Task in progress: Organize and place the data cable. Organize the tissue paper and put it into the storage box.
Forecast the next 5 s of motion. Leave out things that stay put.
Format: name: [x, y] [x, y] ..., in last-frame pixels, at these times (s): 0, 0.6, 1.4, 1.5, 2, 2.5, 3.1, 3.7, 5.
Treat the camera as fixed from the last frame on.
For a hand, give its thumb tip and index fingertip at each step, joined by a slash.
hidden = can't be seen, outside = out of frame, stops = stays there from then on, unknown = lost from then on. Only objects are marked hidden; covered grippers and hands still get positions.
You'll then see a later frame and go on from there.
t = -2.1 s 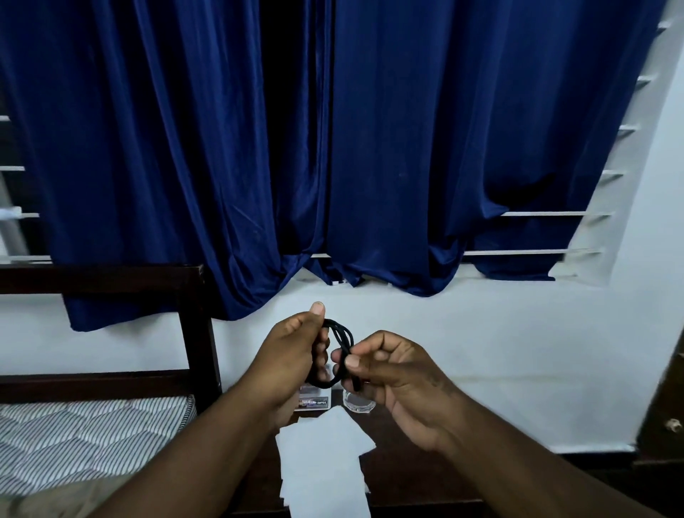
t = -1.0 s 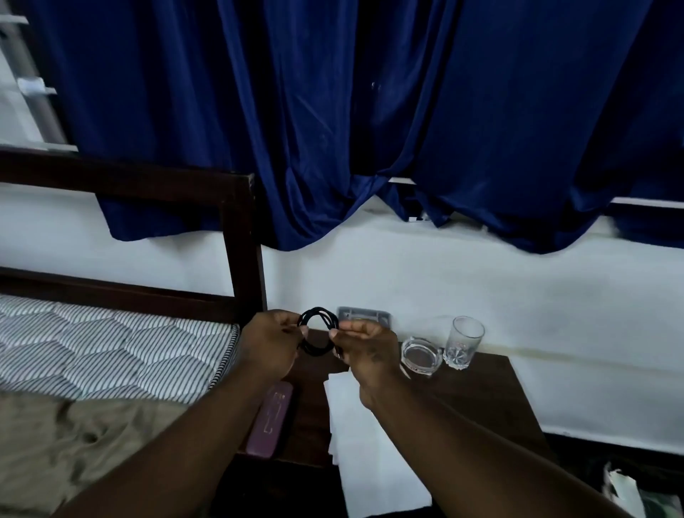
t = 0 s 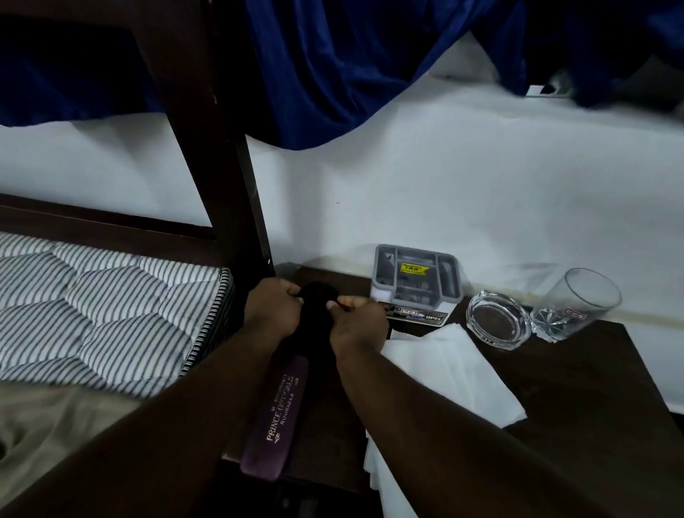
coiled black data cable: [315, 307] [320, 307] [336, 318] stops
stack of white tissues: [444, 379] [444, 379] [444, 379] [444, 379] [444, 379] [417, 426] [419, 426] [414, 418] [443, 400]
left hand: [300, 298]/[302, 293] [296, 296]/[294, 285] [308, 299]/[324, 286] [330, 310]/[347, 299] [403, 418]/[377, 377] [387, 399]/[364, 359] [376, 398]/[355, 355] [400, 370]/[374, 338] [455, 373]/[453, 351]
right hand: [328, 300]/[335, 300] [347, 302]/[349, 292] [394, 309]/[385, 304] [426, 307]/[414, 305] [533, 402]/[514, 382] [482, 380]/[487, 373] [461, 398]/[473, 375] [460, 398]/[474, 372] [513, 381]/[516, 371]

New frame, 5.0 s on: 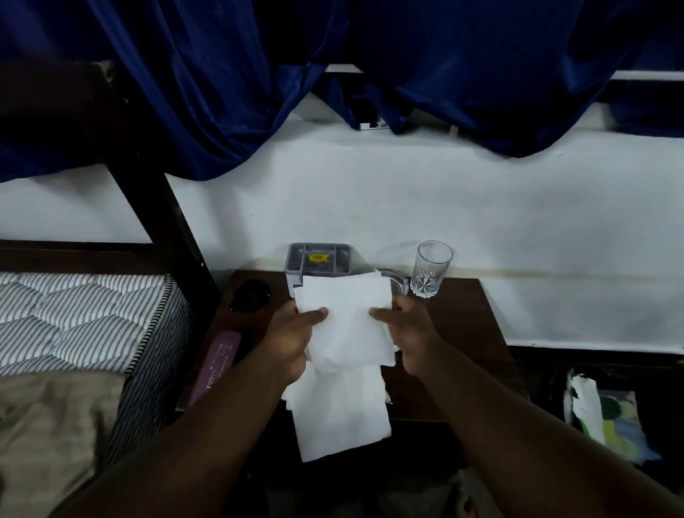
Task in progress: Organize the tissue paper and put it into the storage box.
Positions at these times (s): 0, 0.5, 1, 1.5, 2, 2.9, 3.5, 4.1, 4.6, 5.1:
stack of white tissues: [343, 347] [343, 360] [346, 361] [346, 357] [329, 340] [332, 383] [332, 381] [345, 363] [332, 375] [328, 371]
left hand: [328, 315]/[329, 303] [319, 362]/[329, 344] [329, 350]/[305, 336] [325, 350]/[305, 335] [283, 298]/[305, 307] [313, 407]/[270, 407] [332, 409]/[279, 379] [338, 360]/[321, 317] [304, 381]/[292, 354] [299, 375]/[272, 353]
right hand: [370, 316]/[374, 310] [367, 326]/[372, 317] [358, 327]/[374, 312] [357, 320]/[367, 310] [351, 301]/[351, 294] [355, 390]/[375, 363] [356, 394]/[381, 362] [362, 333]/[361, 337] [352, 364]/[370, 340] [343, 360]/[363, 343]

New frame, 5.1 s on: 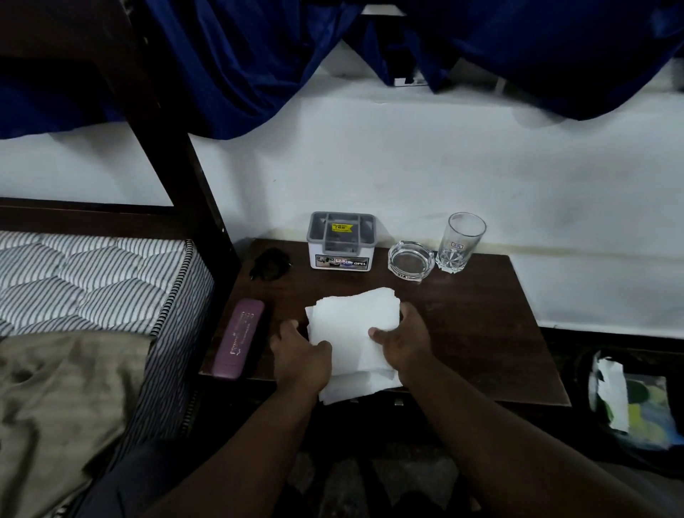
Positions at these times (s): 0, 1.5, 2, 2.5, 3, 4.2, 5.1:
stack of white tissues: [354, 342] [357, 341] [359, 341] [361, 343] [361, 336] [369, 334] [354, 337]
left hand: [323, 344]/[295, 322] [340, 348]/[333, 343] [347, 328]/[326, 312] [353, 312]/[339, 299] [347, 331]/[308, 282] [357, 325]/[355, 293] [344, 349]/[321, 333]
right hand: [367, 332]/[387, 315] [374, 334]/[384, 322] [375, 337]/[385, 323] [374, 338]/[386, 322] [373, 339]/[385, 324] [385, 320]/[385, 293] [372, 348]/[385, 323]

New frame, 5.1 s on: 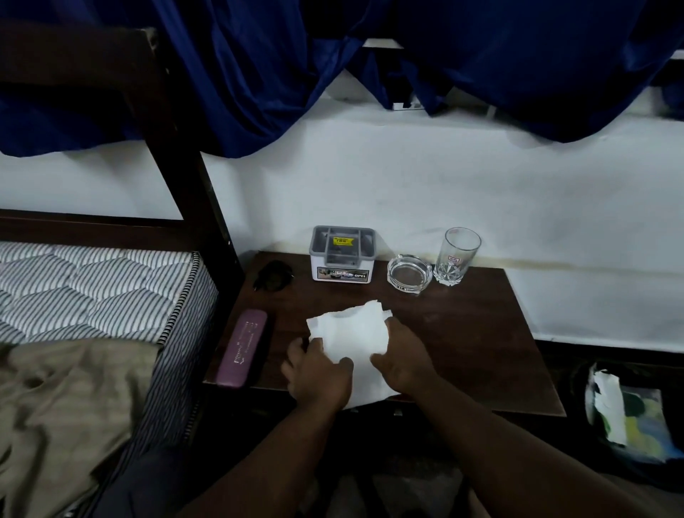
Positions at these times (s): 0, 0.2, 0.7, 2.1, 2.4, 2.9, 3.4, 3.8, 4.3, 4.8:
stack of white tissues: [355, 347] [355, 347] [361, 347] [376, 334] [381, 334] [374, 326] [371, 335] [373, 334] [366, 320] [380, 330]
single white tissue sheet: hidden hidden hidden hidden [374, 302] [368, 197] [413, 291] [382, 316] hidden hidden
left hand: [345, 359]/[323, 343] [343, 354]/[326, 342] [353, 354]/[333, 344] [361, 329]/[358, 304] [368, 316]/[367, 297] [359, 314]/[363, 296] [359, 317]/[367, 298] [349, 303]/[364, 292] [358, 304]/[368, 299] [348, 304]/[374, 306]
right hand: [372, 358]/[384, 333] [368, 361]/[389, 329] [368, 361]/[395, 320] [362, 271]/[363, 275] [360, 255]/[361, 260] [391, 151]/[390, 160] [378, 245]/[373, 249] [362, 268]/[363, 269] [442, 270]/[404, 301] [411, 279]/[381, 294]

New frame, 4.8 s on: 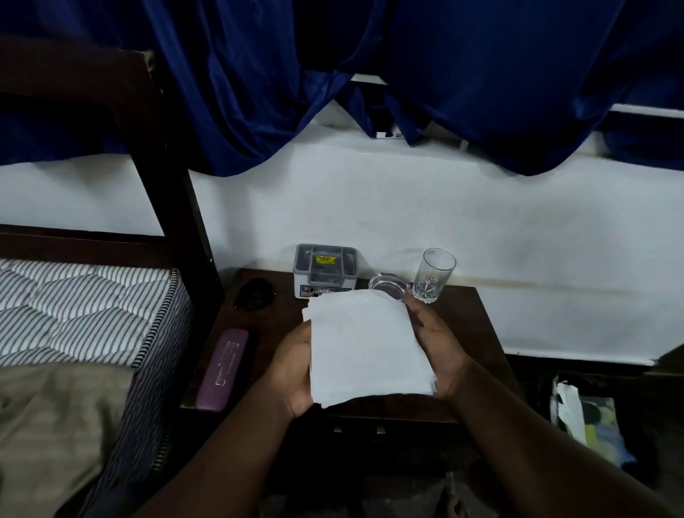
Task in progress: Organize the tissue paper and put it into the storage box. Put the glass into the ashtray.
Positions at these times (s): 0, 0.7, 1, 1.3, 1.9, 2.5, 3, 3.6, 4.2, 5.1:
stack of white tissues: [367, 348] [362, 372] [357, 370] [365, 365] [387, 327] [367, 273] [374, 231] [357, 242] [349, 247] [357, 246]
left hand: [336, 323]/[360, 324] [345, 379]/[341, 363] [351, 359]/[347, 358] [338, 318]/[362, 350] [371, 358]/[374, 323] [357, 315]/[354, 283] [378, 280]/[363, 238] [367, 292]/[358, 253] [353, 274]/[346, 262] [417, 281]/[417, 260]
right hand: [395, 299]/[366, 313] [381, 361]/[378, 346] [360, 354]/[365, 347] [342, 336]/[367, 350] [379, 316]/[384, 315] [343, 283]/[348, 285] [372, 239]/[378, 249] [359, 252]/[364, 261] [347, 252]/[353, 257] [457, 246]/[465, 251]

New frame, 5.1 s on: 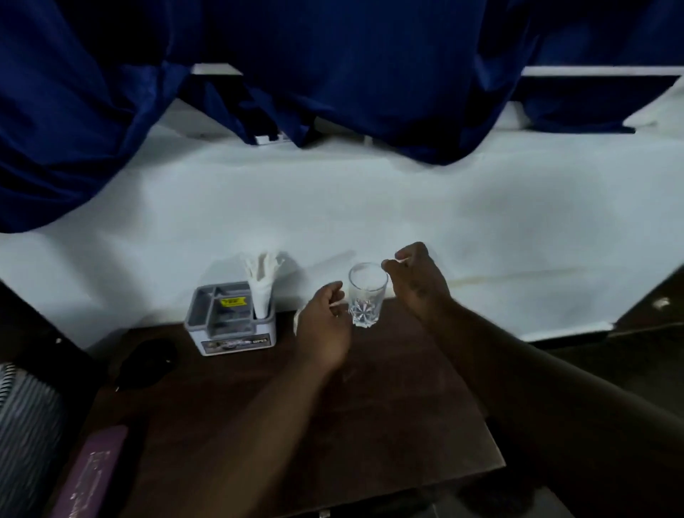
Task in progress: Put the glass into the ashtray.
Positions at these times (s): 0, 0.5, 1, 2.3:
clear drinking glass: [367, 295] [367, 294] [331, 282] [321, 305]
left hand: [343, 313]/[340, 286] [352, 317]/[357, 283] [308, 314]/[318, 269] [297, 334]/[305, 293]
right hand: [383, 262]/[394, 265] [359, 308]/[377, 276] [324, 296]/[340, 262] [318, 325]/[332, 286]

